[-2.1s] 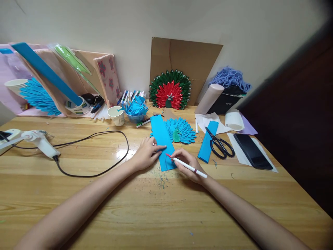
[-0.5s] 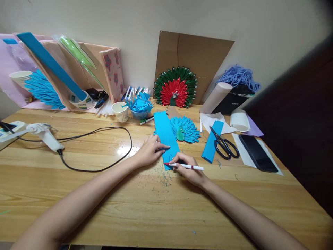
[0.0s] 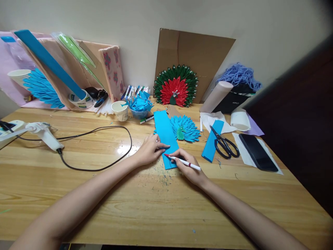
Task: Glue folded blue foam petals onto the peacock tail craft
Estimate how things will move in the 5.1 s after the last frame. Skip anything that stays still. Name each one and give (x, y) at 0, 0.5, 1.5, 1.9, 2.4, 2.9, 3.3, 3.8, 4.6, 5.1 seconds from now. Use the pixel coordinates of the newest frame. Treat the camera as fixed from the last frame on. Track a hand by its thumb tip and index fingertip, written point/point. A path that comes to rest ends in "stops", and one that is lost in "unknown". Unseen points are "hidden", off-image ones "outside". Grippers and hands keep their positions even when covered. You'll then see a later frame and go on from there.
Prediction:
white marker with red tip: (183, 162) (189, 163) (184, 163) (184, 163) (185, 165) (187, 163) (190, 160) (191, 163) (193, 161) (185, 157)
left hand: (166, 150)/(170, 147) (167, 150)/(171, 147) (166, 150)/(170, 147) (166, 150)/(171, 147) (166, 150)/(170, 147) (166, 150)/(171, 147) (166, 150)/(171, 147) (166, 150)/(170, 146) (166, 150)/(171, 144) (167, 156)/(169, 135)
right hand: (175, 159)/(171, 158) (180, 159)/(178, 162) (176, 160)/(172, 161) (176, 162)/(173, 163) (176, 163)/(174, 166) (177, 163)/(176, 167) (182, 158)/(180, 161) (182, 162)/(180, 166) (185, 157)/(182, 162) (180, 155)/(173, 150)

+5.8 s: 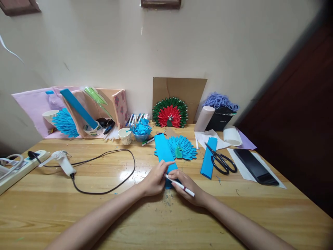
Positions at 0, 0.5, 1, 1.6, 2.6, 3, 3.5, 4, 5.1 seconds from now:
white marker with red tip: (180, 185) (160, 155) (144, 148) (151, 150) stops
long wide blue foam strip: (164, 153) (167, 162) (175, 152) (204, 138) (186, 127) (176, 121) (177, 128) (176, 127) (185, 131)
black scissors: (220, 159) (220, 159) (220, 159) (220, 159) (224, 149) (198, 168) stops
left hand: (165, 178)/(175, 164) (151, 158)/(155, 153) (138, 151)/(135, 150) (210, 158)/(204, 158) (192, 143)/(187, 144) (189, 140)/(183, 142) (191, 143)/(183, 147) (191, 144)/(184, 147) (192, 144)/(186, 145)
right hand: (174, 184)/(169, 181) (177, 168)/(178, 164) (181, 161)/(186, 163) (208, 150)/(209, 154) (220, 153)/(224, 154) (206, 157)/(190, 168) (204, 161)/(191, 172) stops

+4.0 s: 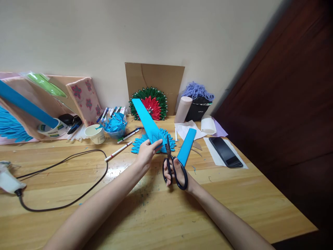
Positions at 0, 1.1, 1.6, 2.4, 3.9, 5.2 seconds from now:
long wide blue foam strip: (147, 122) (156, 126) (156, 123) (169, 125) (167, 133) (173, 137)
left hand: (164, 139)/(157, 144) (164, 140)/(160, 141) (165, 141)/(160, 141) (161, 140)/(159, 139) (160, 136)/(160, 132) (161, 136)/(161, 137)
right hand: (175, 159)/(165, 169) (177, 159)/(167, 168) (177, 159)/(166, 169) (186, 156)/(169, 167) (175, 159)/(168, 168) (171, 159)/(166, 168)

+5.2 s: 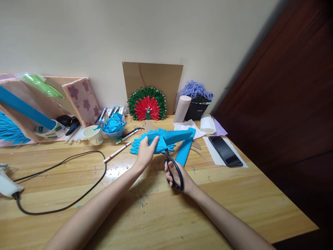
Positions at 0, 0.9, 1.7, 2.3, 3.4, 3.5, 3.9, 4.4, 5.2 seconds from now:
long wide blue foam strip: (171, 138) (180, 140) (178, 142) stops
black scissors: (171, 167) (173, 165) (182, 151) (182, 153) (173, 164) stops
small blue foam piece with drawn outlines: hidden (160, 145) (166, 148) (161, 141) (158, 140) (158, 140) (157, 140) (156, 138) (157, 140)
left hand: (159, 137)/(159, 138) (163, 139)/(163, 140) (172, 149)/(167, 147) (170, 145)/(166, 145) (167, 144)/(162, 146) (168, 144)/(162, 146) (167, 143)/(160, 146) (166, 141)/(160, 145) (167, 143)/(159, 149)
right hand: (169, 160)/(165, 169) (171, 157)/(166, 167) (173, 151)/(175, 154) (185, 146)/(173, 155) (179, 157)/(165, 169) (178, 158)/(165, 169) (174, 160)/(166, 168) (173, 158)/(166, 169) (177, 158)/(165, 169)

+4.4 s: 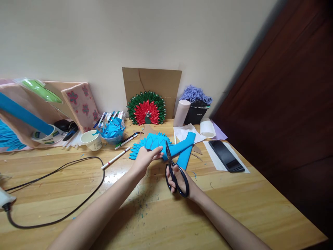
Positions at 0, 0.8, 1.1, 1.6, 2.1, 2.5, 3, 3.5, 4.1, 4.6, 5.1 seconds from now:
small blue foam piece with drawn outlines: (156, 143) (157, 145) (158, 145) (158, 145) (159, 146) (159, 145) (158, 143) (161, 141) (160, 140) (161, 143) (162, 144)
left hand: (166, 146)/(160, 151) (167, 148)/(159, 154) (169, 149)/(162, 152) (168, 149)/(161, 154) (167, 148)/(160, 155) (166, 148)/(155, 152) (160, 142)/(156, 147) (161, 142)/(159, 146) (157, 138)/(156, 142) (160, 141)/(159, 142) (161, 142)/(160, 144)
right hand: (174, 164)/(167, 175) (177, 164)/(166, 175) (178, 164)/(166, 175) (172, 165)/(166, 174) (180, 163)/(166, 174) (177, 165)/(167, 173) (174, 168)/(166, 175) (177, 170)/(165, 177) (173, 172)/(167, 178) (176, 172)/(165, 180) (177, 172)/(165, 180)

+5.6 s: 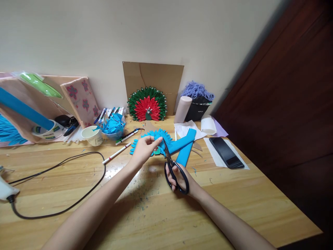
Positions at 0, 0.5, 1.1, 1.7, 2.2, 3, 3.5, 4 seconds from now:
black scissors: (173, 167) (173, 167) (173, 167) (173, 168) (171, 168) (177, 163) (181, 159) (191, 154)
small blue foam piece with drawn outlines: (164, 142) (165, 143) (166, 144) (167, 147) (160, 150) (159, 153) (160, 147) (169, 155)
blue foam petal: hidden hidden hidden hidden (156, 143) (123, 166) stops
left hand: (163, 138)/(159, 145) (164, 139)/(158, 145) (166, 141)/(159, 145) (168, 143)/(160, 147) (161, 146)/(153, 149) (144, 144)/(141, 141) (157, 148)/(160, 146) (166, 151)/(174, 150)
right hand: (175, 167)/(167, 174) (176, 167)/(166, 174) (175, 166)/(167, 173) (174, 165)/(167, 172) (169, 169)/(166, 173) (179, 160)/(171, 167) (181, 153)/(174, 162) (174, 153)/(183, 154)

